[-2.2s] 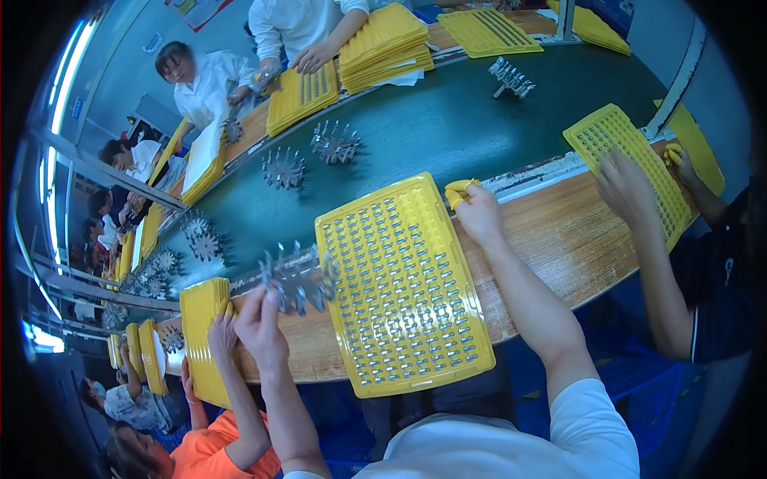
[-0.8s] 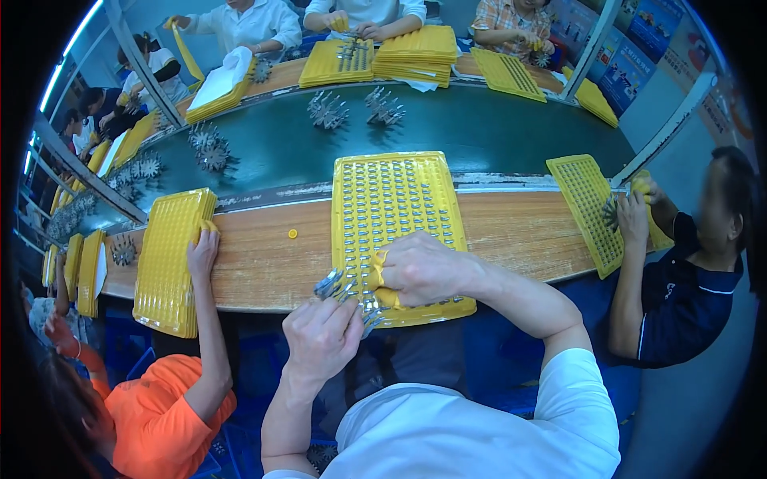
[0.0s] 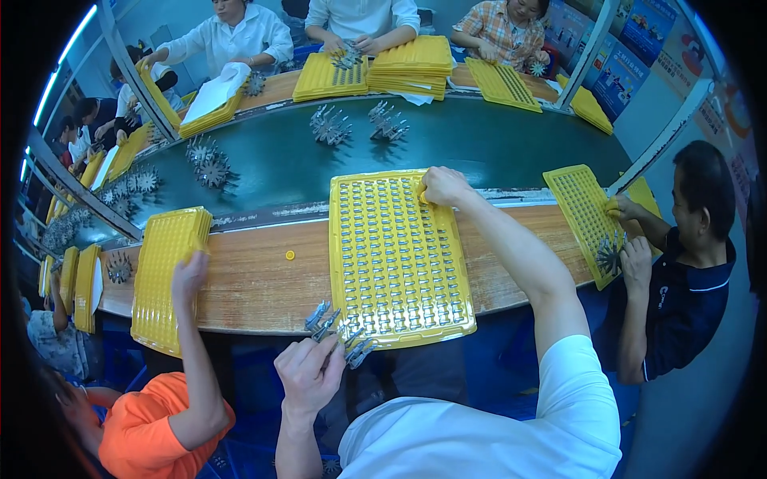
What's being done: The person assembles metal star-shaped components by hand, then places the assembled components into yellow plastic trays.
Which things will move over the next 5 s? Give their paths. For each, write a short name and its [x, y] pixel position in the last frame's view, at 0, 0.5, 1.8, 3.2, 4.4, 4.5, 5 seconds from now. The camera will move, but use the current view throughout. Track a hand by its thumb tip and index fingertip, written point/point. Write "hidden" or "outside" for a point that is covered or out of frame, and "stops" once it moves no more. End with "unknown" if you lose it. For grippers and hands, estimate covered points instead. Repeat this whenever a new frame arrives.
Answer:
star-shaped metal holder with prongs: [339, 335] [335, 325] [310, 337] [317, 344] [289, 336] stops
left hand: [338, 347]/[335, 342] [340, 342]/[334, 333] [311, 347]/[306, 342] [317, 352]/[311, 344] [285, 345]/[281, 338] stops
right hand: [432, 195]/[428, 192] [352, 282]/[344, 268] [376, 251]/[373, 240] [301, 334]/[296, 324] [409, 188]/[405, 183] [406, 189]/[404, 184] [401, 192]/[400, 190]

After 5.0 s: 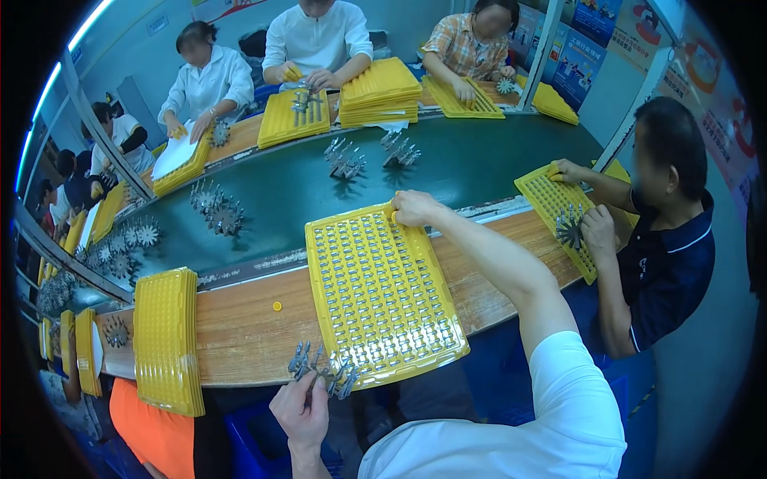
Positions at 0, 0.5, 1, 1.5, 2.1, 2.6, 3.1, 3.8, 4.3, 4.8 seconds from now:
star-shaped metal holder with prongs: [322, 370] [339, 368] [327, 383] [309, 391] [317, 381] [314, 383] [315, 380] [323, 392] [329, 393] [315, 397]
left hand: [318, 381]/[313, 376] [344, 386]/[335, 376] [335, 397]/[329, 396] [300, 401]/[293, 398] [303, 390]/[298, 386] [300, 392]/[294, 388] [321, 394]/[314, 391] [319, 405]/[310, 396] [332, 402]/[326, 398] [307, 405]/[299, 400]
right hand: [399, 217]/[396, 215] [334, 372]/[322, 363] [347, 388]/[342, 378] [386, 224]/[383, 218] [393, 210]/[389, 208] [390, 206]/[388, 204] [309, 368]/[301, 356] [324, 408]/[320, 394] [351, 390]/[351, 383] [414, 246]/[410, 240]

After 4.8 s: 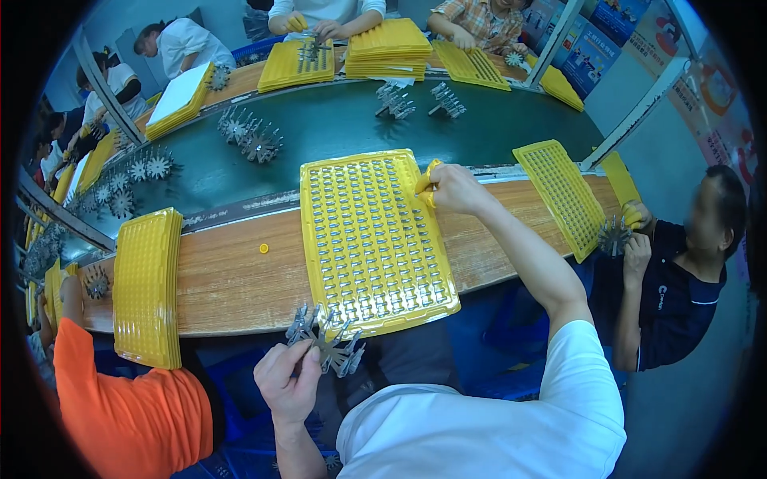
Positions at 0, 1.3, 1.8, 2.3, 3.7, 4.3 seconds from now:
star-shaped metal holder with prongs: [325, 342] [311, 344] [304, 348] [305, 349] [293, 345] [304, 336]
left hand: [315, 351]/[308, 346] [310, 359]/[302, 353] [302, 362]/[295, 355] [298, 360]/[291, 353] [303, 363]/[292, 353] [322, 347]/[315, 347]
right hand: [426, 196]/[421, 190] [319, 358]/[313, 345] [395, 193]/[386, 190] [413, 195]/[413, 191] [307, 357]/[297, 344] [350, 320]/[334, 319]

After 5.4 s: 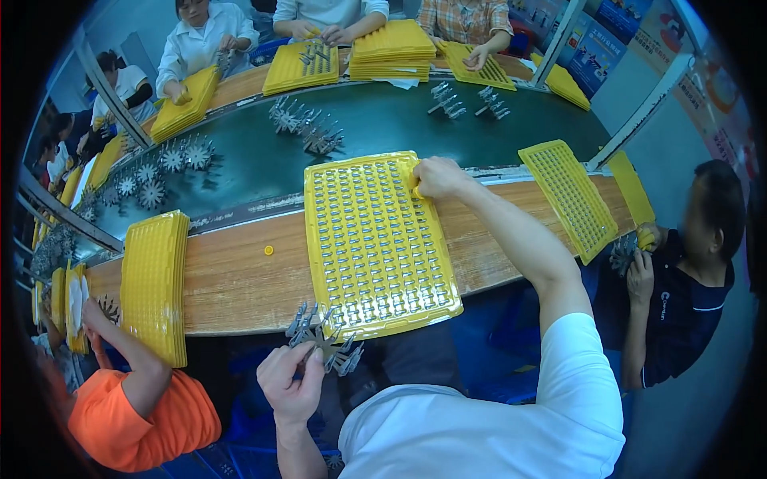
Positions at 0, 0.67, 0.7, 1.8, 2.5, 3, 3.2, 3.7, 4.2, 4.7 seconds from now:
right hand: [421, 188]/[416, 185] [364, 226]/[358, 218] [342, 252]/[334, 241] [377, 227]/[368, 218] [411, 184]/[413, 178] [418, 179]/[412, 174] [347, 220]/[344, 210] [329, 330]/[325, 325] [350, 325]/[341, 319] [363, 316]/[349, 311]

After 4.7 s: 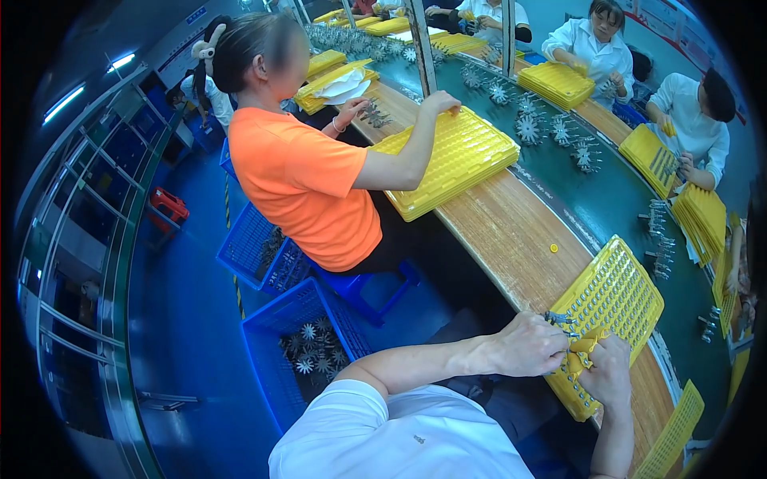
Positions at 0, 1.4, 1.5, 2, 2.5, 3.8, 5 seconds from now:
star-shaped metal holder with prongs: [561, 339] [543, 343] [543, 344] [544, 346] [560, 341] [540, 330] [564, 337]
left hand: [558, 353]/[558, 348] [533, 342]/[537, 336] [533, 342]/[537, 336] [535, 344]/[539, 338] [553, 347]/[559, 338] [532, 331]/[536, 326] [563, 350]/[563, 339]
right hand: [576, 360]/[579, 350] [650, 323]/[649, 319] [651, 323]/[650, 320] [651, 323]/[649, 318] [576, 332]/[576, 317] [647, 308]/[645, 303] [591, 328]/[593, 315]

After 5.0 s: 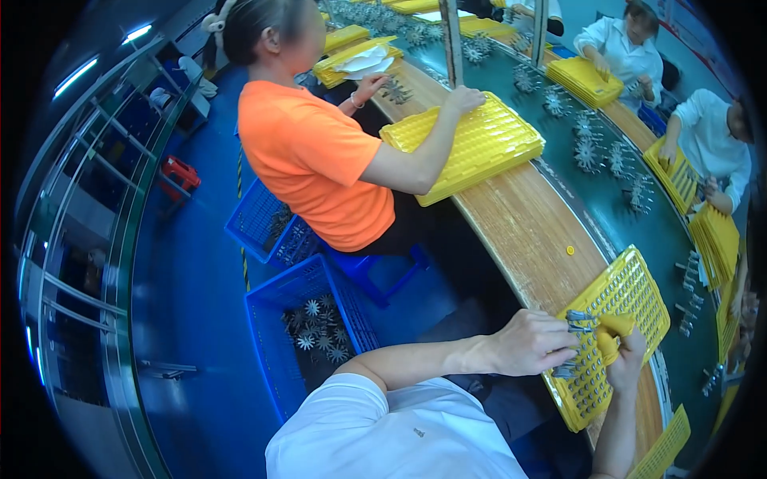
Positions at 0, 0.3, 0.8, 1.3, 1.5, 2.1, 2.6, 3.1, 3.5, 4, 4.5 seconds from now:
star-shaped metal holder with prongs: [573, 342] [563, 339] [570, 337] [567, 365] [569, 362] [566, 358] [580, 358] [566, 350] [550, 328] [531, 310] [524, 306]
left hand: [570, 356]/[571, 345] [568, 337]/[566, 324] [567, 358]/[563, 352] [558, 367]/[564, 362] [557, 365]/[563, 359] [554, 360]/[560, 355] [566, 366]/[577, 359] [560, 361]/[566, 357] [543, 329]/[551, 325] [523, 309]/[527, 304] [515, 305]/[520, 298]
right hand: [600, 336]/[603, 323] [584, 337]/[587, 330] [591, 362]/[592, 352] [669, 337]/[667, 328] [665, 343]/[665, 337] [666, 331]/[664, 324] [584, 356]/[588, 344] [574, 370]/[582, 364] [641, 330]/[641, 318] [664, 330]/[663, 324] [663, 323]/[662, 319]

